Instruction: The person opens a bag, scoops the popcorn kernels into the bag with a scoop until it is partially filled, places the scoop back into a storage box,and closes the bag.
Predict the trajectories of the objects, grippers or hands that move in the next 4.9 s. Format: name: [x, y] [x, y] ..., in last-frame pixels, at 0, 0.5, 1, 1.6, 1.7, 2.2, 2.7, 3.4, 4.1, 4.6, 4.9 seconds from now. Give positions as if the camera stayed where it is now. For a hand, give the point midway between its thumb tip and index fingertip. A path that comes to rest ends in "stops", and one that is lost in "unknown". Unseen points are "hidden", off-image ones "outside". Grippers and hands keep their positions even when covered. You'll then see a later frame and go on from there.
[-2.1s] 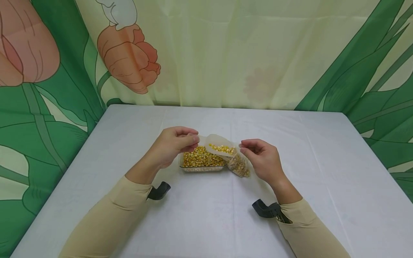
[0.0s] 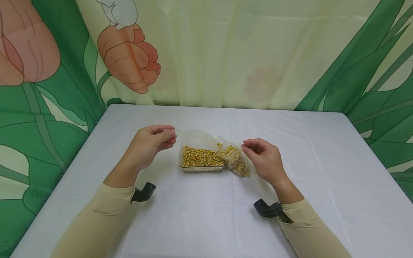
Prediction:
translucent plastic scoop: [197, 139] [189, 148] [189, 151] [191, 152] [191, 152] [190, 151] [186, 150] stops
clear storage box of popcorn kernels: [202, 156] [202, 156] [202, 156] [202, 156] [202, 156] [200, 156] [206, 163] stops
left hand: [176, 132] [174, 138] [179, 147] [181, 151] [180, 151] [176, 149] [170, 143] [181, 137] [227, 147] [230, 147] [231, 143]
right hand: [246, 147] [252, 145] [256, 143] [257, 144] [257, 144] [257, 144] [256, 144] [256, 143] [256, 144] [257, 143] [258, 141]

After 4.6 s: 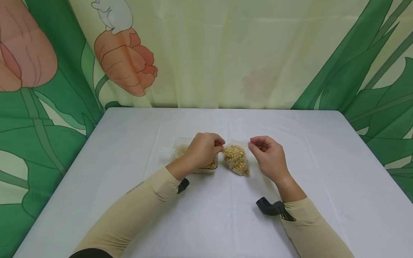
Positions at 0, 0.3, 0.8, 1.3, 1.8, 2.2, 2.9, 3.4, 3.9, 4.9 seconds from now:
left hand: [227, 147] [227, 143] [229, 140] [229, 142] [228, 134] [231, 138] [226, 136] [226, 143] [225, 144] [232, 146]
right hand: [253, 143] [254, 141] [252, 137] [249, 142] [246, 146] [248, 149] [261, 141] [254, 144] [255, 146] [247, 147]

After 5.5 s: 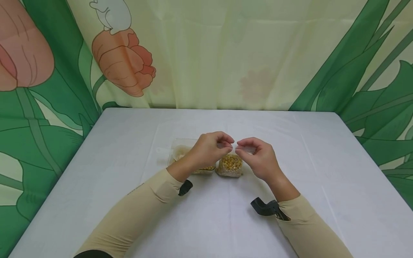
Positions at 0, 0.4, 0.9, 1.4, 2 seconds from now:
left hand: [234, 147] [237, 147] [232, 147] [226, 147] unknown
right hand: [240, 148] [240, 148] [244, 148] [251, 149] unknown

